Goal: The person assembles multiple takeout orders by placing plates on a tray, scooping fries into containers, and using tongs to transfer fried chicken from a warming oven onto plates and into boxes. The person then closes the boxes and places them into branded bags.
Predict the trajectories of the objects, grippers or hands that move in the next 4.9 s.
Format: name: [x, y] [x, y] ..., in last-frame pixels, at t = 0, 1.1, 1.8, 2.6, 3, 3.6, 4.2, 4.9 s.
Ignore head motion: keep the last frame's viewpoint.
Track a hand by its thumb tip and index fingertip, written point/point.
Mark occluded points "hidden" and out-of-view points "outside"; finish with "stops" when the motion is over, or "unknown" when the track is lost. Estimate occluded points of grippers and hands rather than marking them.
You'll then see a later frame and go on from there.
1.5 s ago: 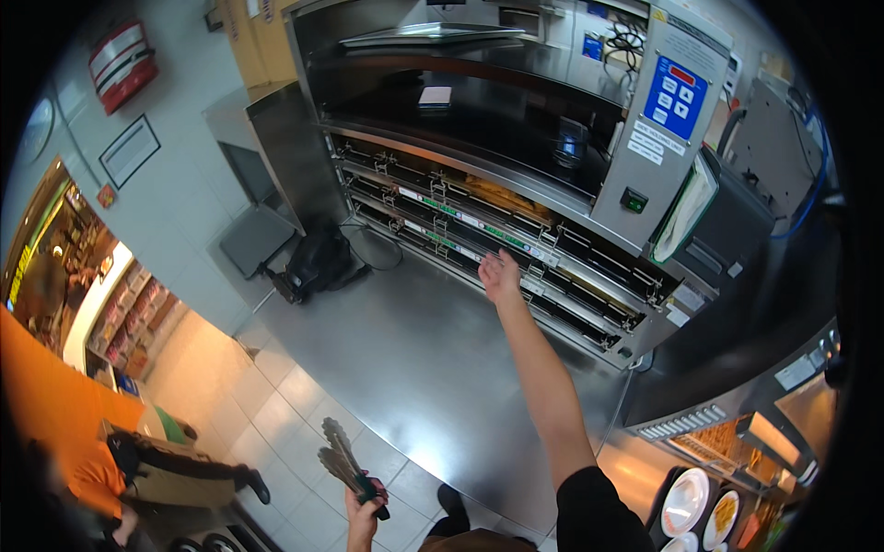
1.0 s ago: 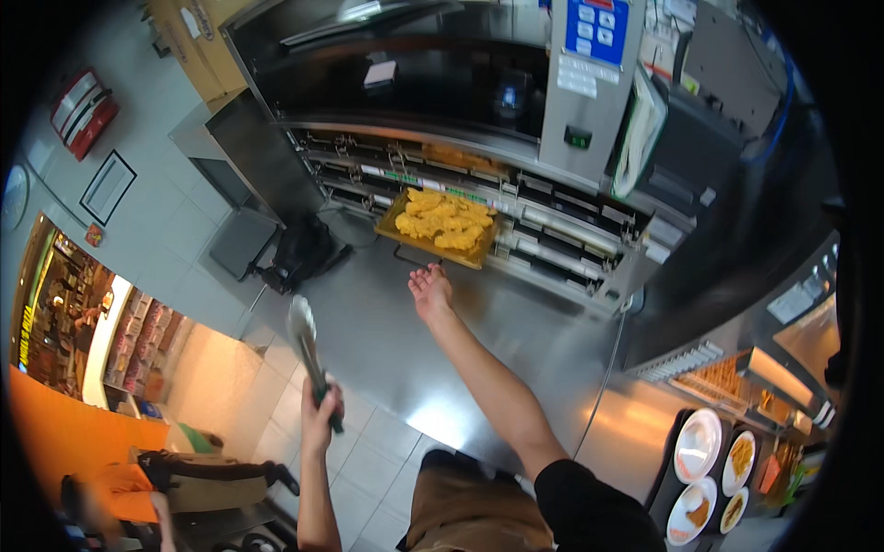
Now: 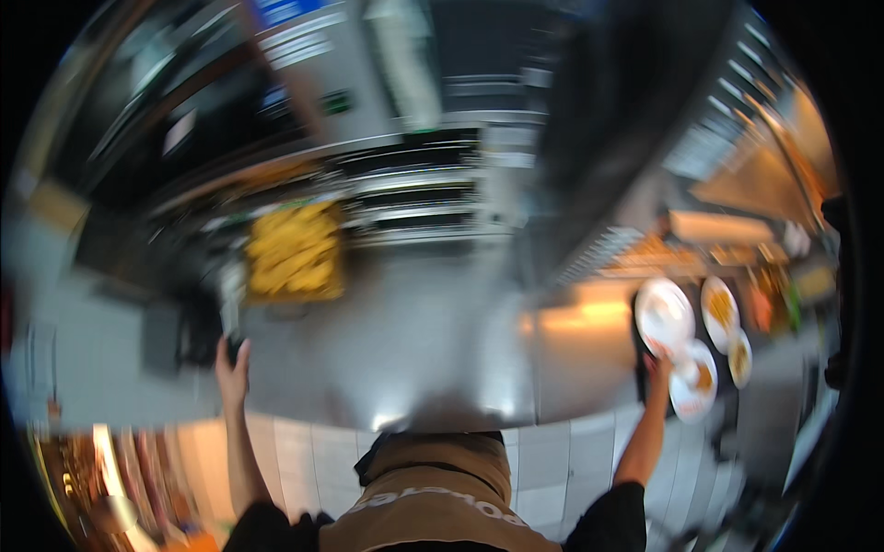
metal tongs with green handles: [231, 310] [244, 272] [264, 290] [301, 322] [258, 261] [333, 334] [370, 334] [576, 344]
white plate with rice and tenders: [664, 316] [406, 368] [339, 351] [331, 347] [348, 342] [354, 350] [570, 356] [662, 320]
fried chicken tender: hidden [285, 260] [362, 338] [366, 329] [383, 328] hidden hidden hidden
fried chicken tender: hidden [302, 275] [303, 270] [303, 319] [354, 315] [348, 320] [563, 315] [653, 308]
left hand: [246, 339]/[240, 333] [226, 291]/[224, 269] [246, 314]/[248, 283] [269, 337]/[276, 305] [235, 279]/[233, 258] [290, 339]/[306, 310] [353, 389]/[361, 335] [584, 404]/[559, 353]
right hand: [659, 351]/[655, 347] [464, 406]/[473, 387] [407, 371]/[412, 355] [400, 364]/[404, 348] [415, 368]/[418, 351] [418, 369]/[422, 353] [574, 397]/[582, 388] [644, 369]/[642, 369]

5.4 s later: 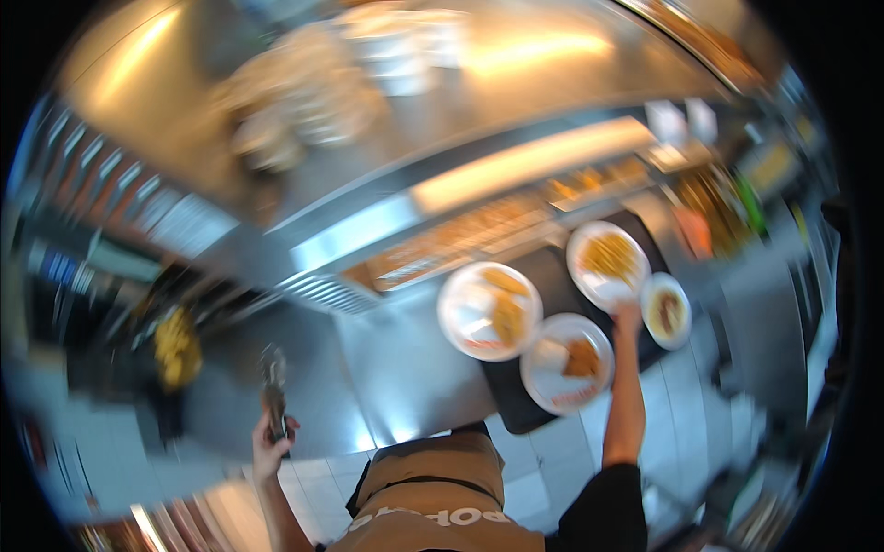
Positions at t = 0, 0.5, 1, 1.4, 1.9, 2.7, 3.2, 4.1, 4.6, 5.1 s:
metal tongs with green handles: [274, 396] [162, 390] [173, 369] [170, 371] [164, 383] [172, 326] [153, 345] [179, 388] [195, 398] [209, 378]
white plate with fries: [608, 264] [620, 311] [351, 399] [237, 380] [219, 374] [235, 380] [232, 375] [230, 378] [241, 377] [302, 397]
fried chicken tender: [180, 355] [180, 355] [182, 362] [183, 364] [182, 369] [283, 388] [274, 384] hidden hidden hidden
left hand: [290, 443]/[284, 409] [166, 411]/[156, 403] [165, 383]/[160, 365] [162, 386]/[159, 370] [161, 399]/[157, 383] [164, 342]/[160, 326] [148, 365]/[143, 348] [165, 403]/[163, 379] [181, 410]/[178, 385] [222, 384]/[212, 372]
right hand: [619, 303]/[621, 297] [662, 368]/[664, 354] [399, 442]/[424, 426] [278, 404]/[286, 394] [259, 398]/[265, 390] [275, 410]/[286, 402] [271, 404]/[279, 396] [267, 405]/[274, 396] [279, 406]/[286, 398] [342, 440]/[354, 431]

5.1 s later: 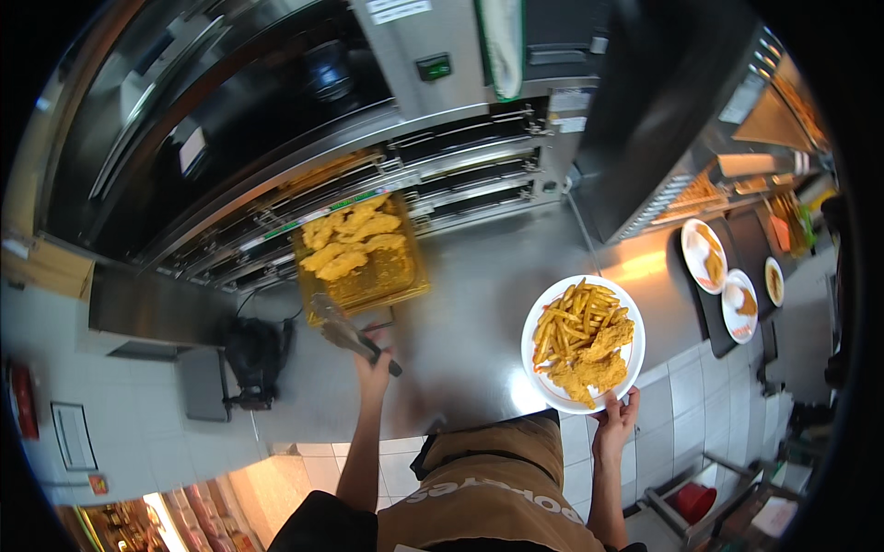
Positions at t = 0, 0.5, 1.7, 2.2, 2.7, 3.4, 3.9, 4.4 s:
metal tongs with green handles: [354, 337] [278, 269] [608, 341] [767, 254] hidden hidden hidden hidden
amber pan of chicken tenders: [359, 254] [302, 219] hidden hidden hidden hidden hidden hidden
white plate with fries: [583, 344] [647, 347] [673, 282] stops
left hand: [378, 347]/[362, 328] [312, 266]/[305, 258] [666, 366]/[665, 329] [735, 381]/[729, 368] [616, 469]/[618, 470] [484, 537]/[482, 534] [366, 511]/[363, 505] [233, 369]/[235, 368]
right hand: [612, 392]/[619, 381] [647, 402]/[653, 398] [661, 385]/[686, 349] [771, 283]/[778, 273] [735, 320]/[734, 309] [372, 374]/[367, 348] [275, 397]/[266, 384] [301, 459]/[302, 454]

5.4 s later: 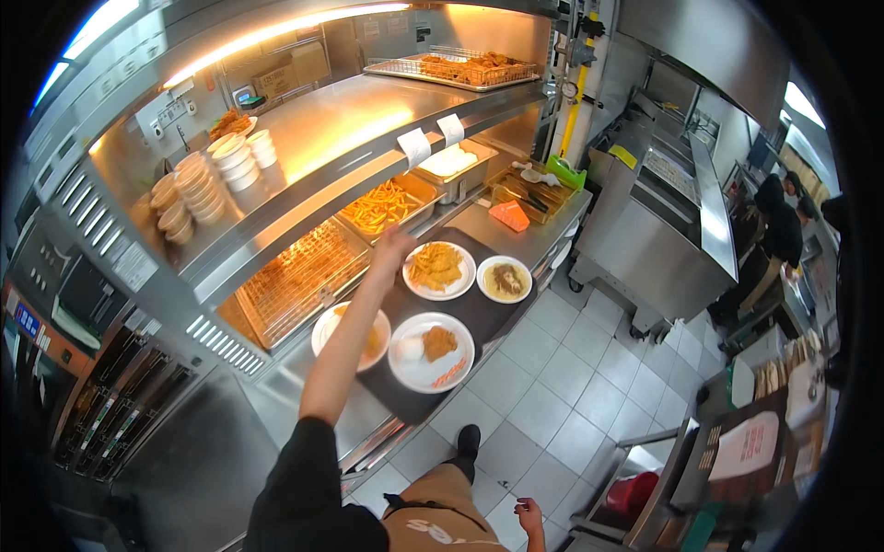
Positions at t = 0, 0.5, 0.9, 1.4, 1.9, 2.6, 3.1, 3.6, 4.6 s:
white plate with rice and tenders: [349, 335] [349, 335] [349, 335] [349, 335] [346, 341] [270, 421] [200, 481] [174, 482] [174, 482]
white plate with fries: [438, 270] [438, 270] [438, 270] [438, 270] [434, 271] [350, 347] [261, 425] [221, 435] [221, 435]
white plate with rice and fried chicken: [431, 352] [431, 352] [431, 352] [431, 352] [420, 371] [344, 445] [253, 516] [222, 512] [222, 512]
white bowl of spaghetti: [504, 279] [504, 279] [504, 279] [504, 279] [500, 281] [424, 356] [327, 454] [273, 463] [273, 463]
dark serving tray: [396, 352] [396, 352] [396, 352] [396, 352] [389, 361] [317, 438] [243, 506] hidden hidden
dark serving tray: [463, 286] [463, 286] [463, 286] [463, 286] [473, 245] [375, 351] [281, 440] [250, 433] [250, 433]
white paper order ticket: [414, 146] [422, 217] [456, 317] [446, 315] [446, 318] [368, 391] [278, 470] hidden hidden
left hand: [410, 249]/[396, 236] [420, 246]/[414, 242] [465, 327]/[455, 333] [482, 363]/[478, 372] [404, 436]/[406, 424] [341, 504]/[345, 492] outside [372, 523]/[373, 518] [537, 200]/[528, 203]
right hand: [519, 509]/[519, 505] [585, 443]/[582, 445] [555, 275]/[551, 273] [489, 258]/[484, 257] [486, 263]/[484, 259] [418, 320]/[415, 314] [330, 405]/[330, 397] [336, 453]/[328, 448] [525, 274]/[526, 271]

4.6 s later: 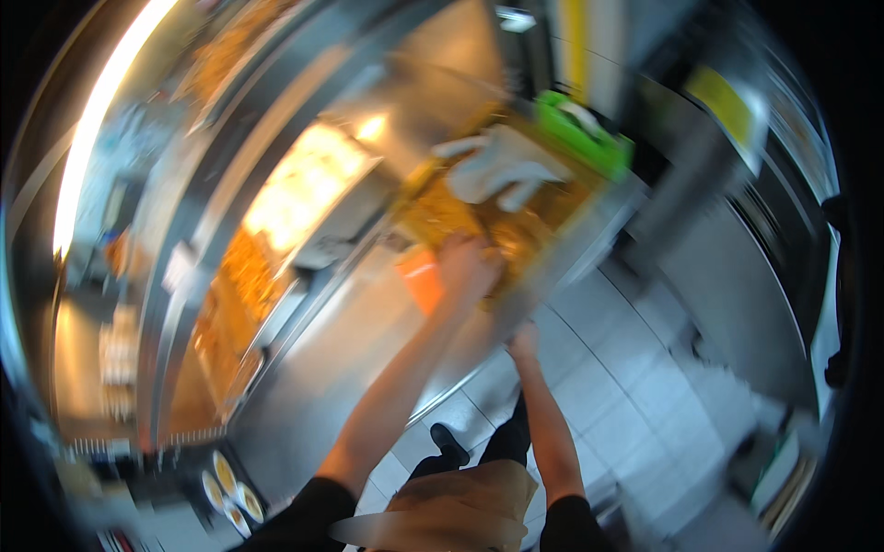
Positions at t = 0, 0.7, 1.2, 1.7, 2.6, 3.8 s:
metal tongs with green handles: hidden [315, 406] [202, 363] [198, 385] [201, 354] [266, 426]
cardboard clamshell box: hidden hidden [533, 454] [324, 405] [330, 383] [325, 376]
left hand: [497, 254]/[480, 257] [297, 421]/[316, 402] [203, 365]/[188, 351] [198, 371]/[201, 374] [205, 357]/[194, 355] [265, 438]/[271, 435]
right hand: [506, 333]/[510, 326] [564, 305]/[563, 301] [577, 503]/[583, 504] [359, 436]/[358, 420] [348, 429]/[353, 410] [340, 382]/[349, 382]

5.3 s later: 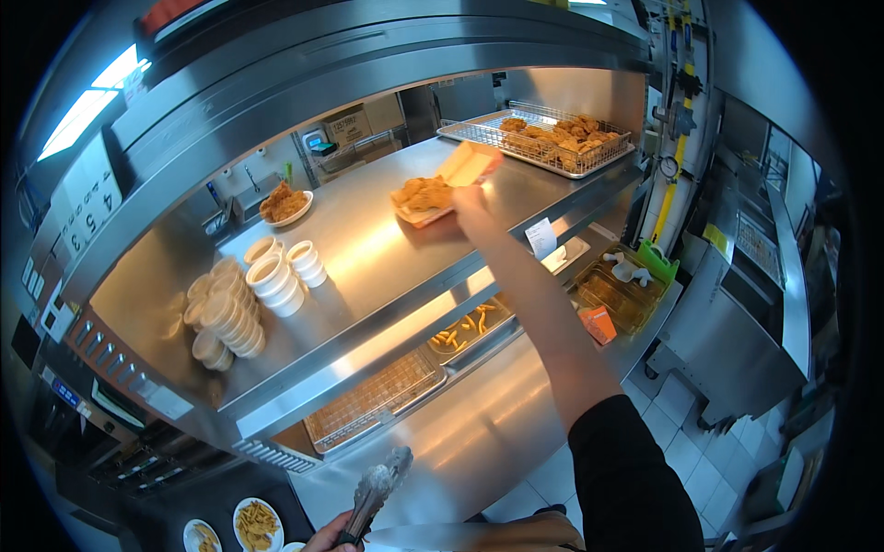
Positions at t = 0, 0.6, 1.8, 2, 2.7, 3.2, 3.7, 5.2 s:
metal tongs with green handles: [373, 500] [528, 404] [560, 418] [552, 443] outside hidden hidden [138, 524]
cardboard clamshell box: [445, 186] [408, 168] [408, 168] [408, 168] [408, 168] hidden hidden hidden
cardboard clamshell box: hidden hidden [651, 388] [680, 414] outside hidden outside outside
left hand: [353, 548]/[367, 516] [526, 439]/[533, 408] [585, 456]/[575, 442] [569, 473]/[555, 462] outside unknown
right hand: [459, 191]/[464, 188] [629, 387]/[634, 383] [663, 413]/[660, 417] [679, 431]/[677, 435] outside [185, 496]/[174, 484] [190, 497]/[190, 493] outside

